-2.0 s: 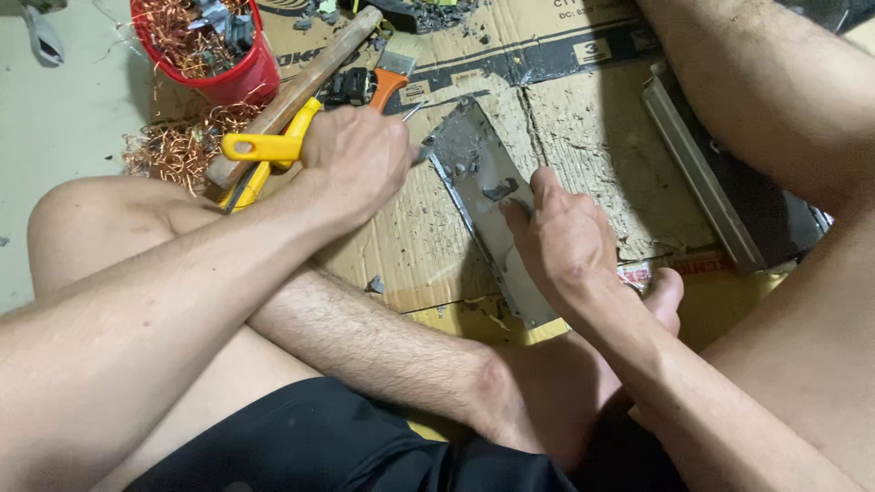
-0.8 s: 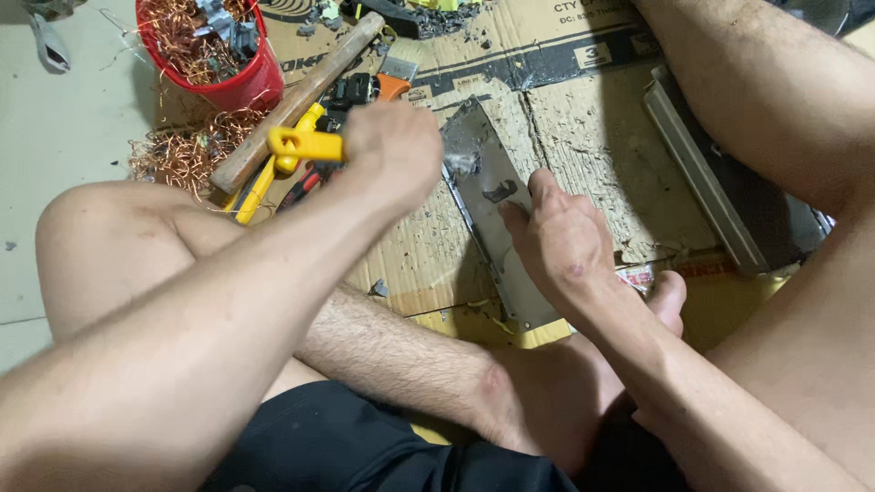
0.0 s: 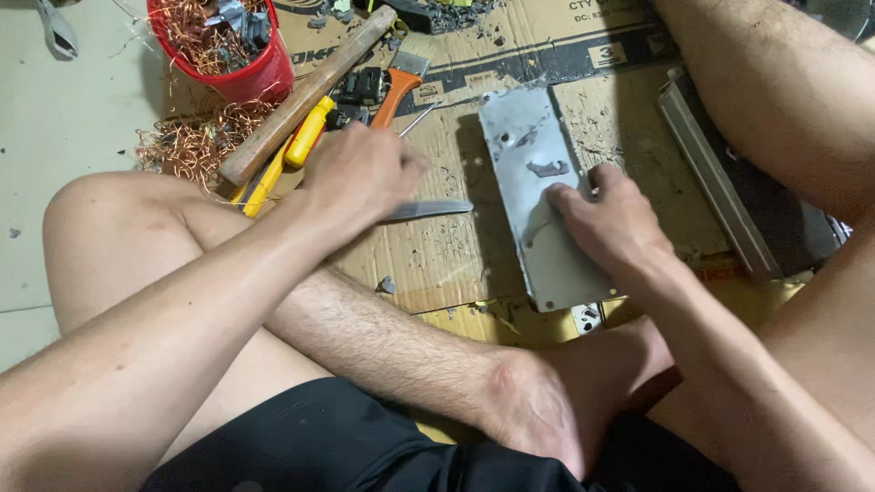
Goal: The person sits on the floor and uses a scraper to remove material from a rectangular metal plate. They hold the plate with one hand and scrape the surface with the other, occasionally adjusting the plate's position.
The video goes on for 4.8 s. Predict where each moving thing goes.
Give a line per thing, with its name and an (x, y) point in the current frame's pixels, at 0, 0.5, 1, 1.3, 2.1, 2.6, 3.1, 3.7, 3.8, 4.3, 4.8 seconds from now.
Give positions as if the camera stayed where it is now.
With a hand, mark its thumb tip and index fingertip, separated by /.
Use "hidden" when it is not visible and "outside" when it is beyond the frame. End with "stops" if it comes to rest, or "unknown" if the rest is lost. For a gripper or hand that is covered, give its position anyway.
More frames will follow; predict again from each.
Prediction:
rectangular gray metal plate: (547, 195) (548, 204) (562, 216) (567, 219) (575, 225) (575, 228) (569, 228) (565, 227) (571, 226) (564, 230) (563, 209)
orange-handled paintbrush: (402, 81) (402, 80) (467, 71) (452, 114) (500, 114) (455, 94) (517, 97) (465, 107) (460, 114) (418, 64) (407, 105)
left hand: (420, 177)/(406, 188) (391, 119)/(373, 106) (434, 112)/(449, 84) (453, 124)/(424, 141) (509, 113)/(488, 120) (449, 95)/(452, 97) (527, 83)/(522, 76) (469, 97)/(472, 112) (469, 98)/(464, 111) (424, 30)/(420, 61) (400, 235)/(396, 211)
right hand: (537, 195)/(570, 188) (554, 233)/(584, 199) (568, 233)/(601, 236) (573, 231)/(602, 214) (575, 239)/(601, 241) (577, 243)/(604, 246) (578, 237)/(604, 217) (578, 235)/(606, 213) (580, 237)/(609, 225) (579, 236)/(608, 206) (583, 248)/(623, 181)

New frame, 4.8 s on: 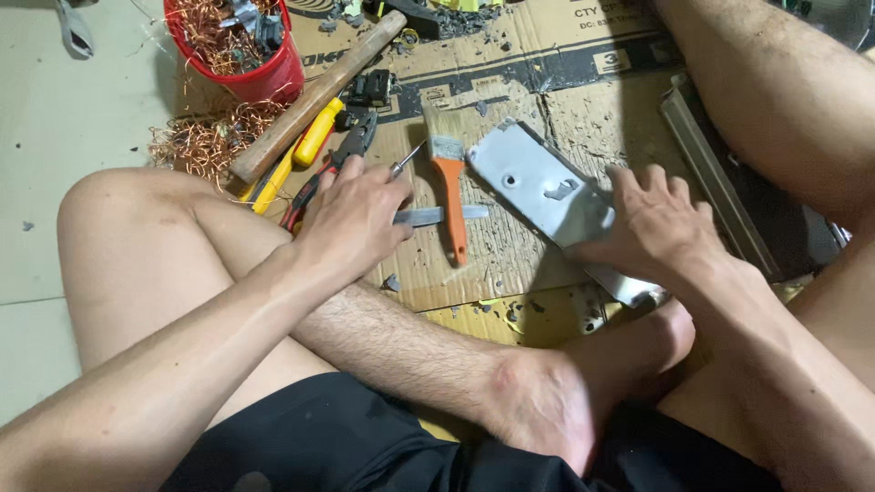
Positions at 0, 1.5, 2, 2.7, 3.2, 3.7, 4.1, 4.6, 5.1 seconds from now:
yellow-handled scraper knife: (396, 219) (365, 206) (372, 204) (369, 174) (371, 172) (371, 162) (381, 130) (378, 152) (367, 161)
left hand: (407, 232)/(403, 209) (411, 196)/(407, 209) (420, 199)/(408, 211) (416, 172)/(412, 179) (430, 170)/(407, 179) (426, 165)/(409, 179) (430, 150)/(398, 151) (432, 184)/(412, 192) (427, 170)/(407, 175)
right hand: (587, 248)/(628, 183) (487, 232)/(501, 182) (490, 236)/(496, 183) (498, 242)/(507, 166) (497, 246)/(506, 165) (508, 250)/(501, 159) (489, 260)/(504, 166) stops

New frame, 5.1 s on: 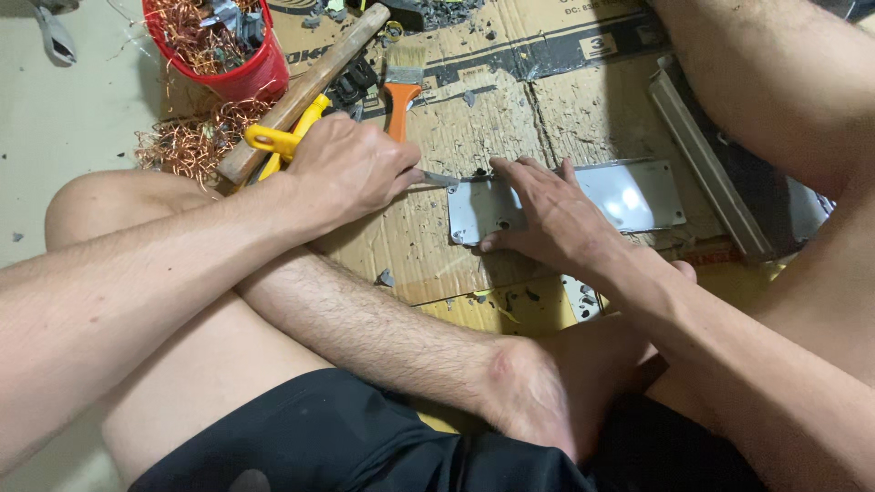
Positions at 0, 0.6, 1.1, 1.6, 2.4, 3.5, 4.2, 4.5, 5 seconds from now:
yellow-handled scraper knife: (353, 159) (353, 152) (363, 151) (345, 156) (339, 194) (343, 194) (358, 154) (360, 182) (348, 202)
left hand: (415, 166)/(395, 172) (418, 169)/(393, 172) (420, 175)/(396, 181) (406, 166)/(383, 171) (395, 189)/(376, 194) (394, 186)/(380, 194) (424, 171)/(406, 178) (420, 178)/(401, 203) (414, 202)/(394, 221)
right hand: (484, 253)/(488, 161) (484, 255)/(488, 165) (510, 239)/(482, 163) (490, 251)/(486, 171) (486, 244)/(456, 197) (496, 251)/(456, 211) (510, 243)/(513, 190) (524, 241)/(545, 165) (527, 242)/(540, 163)

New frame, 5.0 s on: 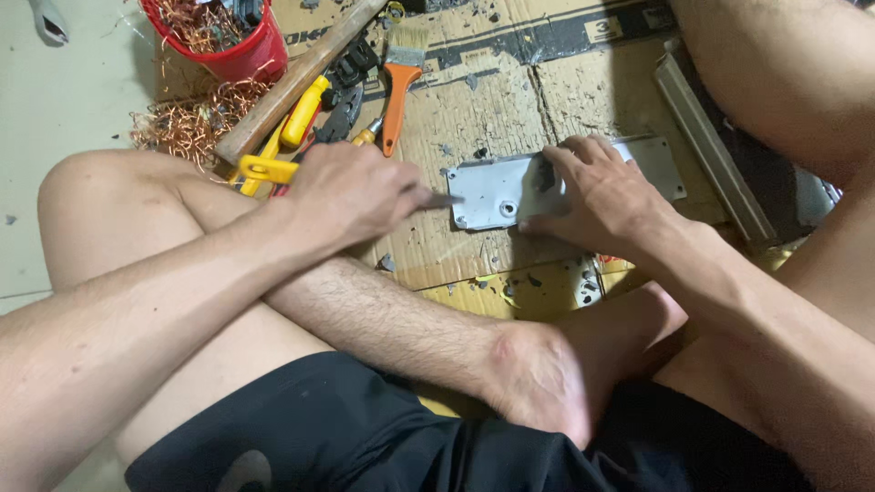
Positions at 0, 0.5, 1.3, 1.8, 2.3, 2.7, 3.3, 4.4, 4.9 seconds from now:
rectangular gray metal plate: (566, 183) (565, 180) (567, 180) (565, 179) (557, 185) (557, 193) stops
yellow-handled scraper knife: (349, 184) (348, 192) (349, 174) (355, 184) (331, 174) (355, 194) (369, 198) stops
left hand: (416, 186)/(395, 205) (424, 190)/(399, 208) (422, 193)/(401, 207) (415, 198)/(412, 218) (404, 183)/(385, 200) (383, 182)/(388, 190) (410, 176)/(412, 183) (400, 178)/(413, 184) (399, 176)/(413, 186)
right hand: (529, 229)/(543, 149) (523, 227)/(547, 144) (516, 226)/(547, 149) (518, 223)/(551, 150) (511, 218)/(554, 148) (486, 200)/(578, 149) (480, 197)/(573, 155) stops

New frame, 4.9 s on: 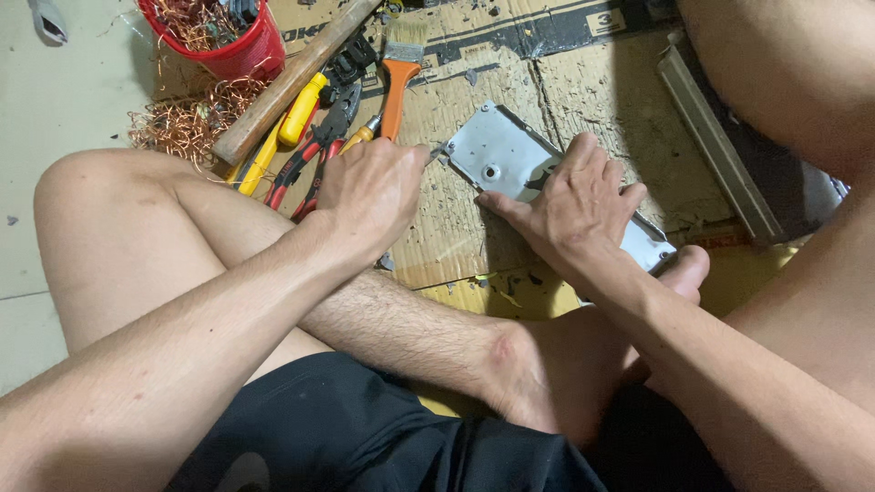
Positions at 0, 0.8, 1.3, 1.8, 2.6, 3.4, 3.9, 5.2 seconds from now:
yellow-handled scraper knife: (369, 198) (368, 194) (367, 194) (368, 193) (365, 201) (353, 176) (350, 159) (357, 179)
left hand: (397, 173)/(412, 183) (397, 161)/(415, 178) (395, 167)/(413, 180) (396, 163)/(412, 179) (406, 177)/(419, 198) (395, 157)/(414, 161) (400, 157)/(390, 180) (400, 155)/(429, 152)

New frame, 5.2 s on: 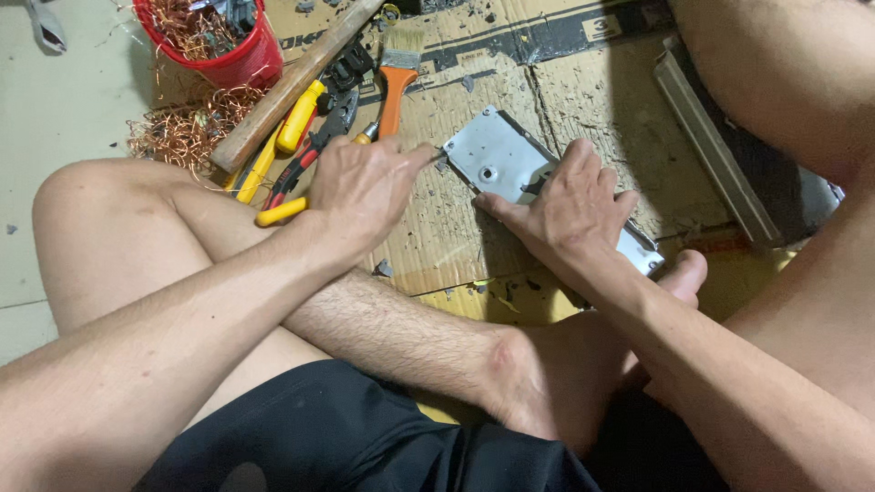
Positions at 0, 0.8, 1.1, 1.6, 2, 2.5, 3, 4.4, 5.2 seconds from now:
yellow-handled scraper knife: (353, 186) (354, 175) (351, 169) (372, 176) (380, 182) hidden hidden hidden hidden
left hand: (396, 161)/(424, 159) (396, 160)/(414, 164) (394, 158)/(411, 164) (406, 169)/(408, 189) (408, 175)/(411, 178) (415, 167)/(421, 179) (431, 175)/(432, 180) (434, 186)/(439, 192) (403, 183)/(403, 191)
right hand: (476, 195)/(569, 157) (480, 194)/(570, 158) (481, 194)/(571, 159) (480, 193)/(572, 162) (476, 189)/(571, 158) (479, 191)/(571, 160) (478, 194)/(572, 159) (478, 190)/(572, 157) (549, 176)/(558, 158)

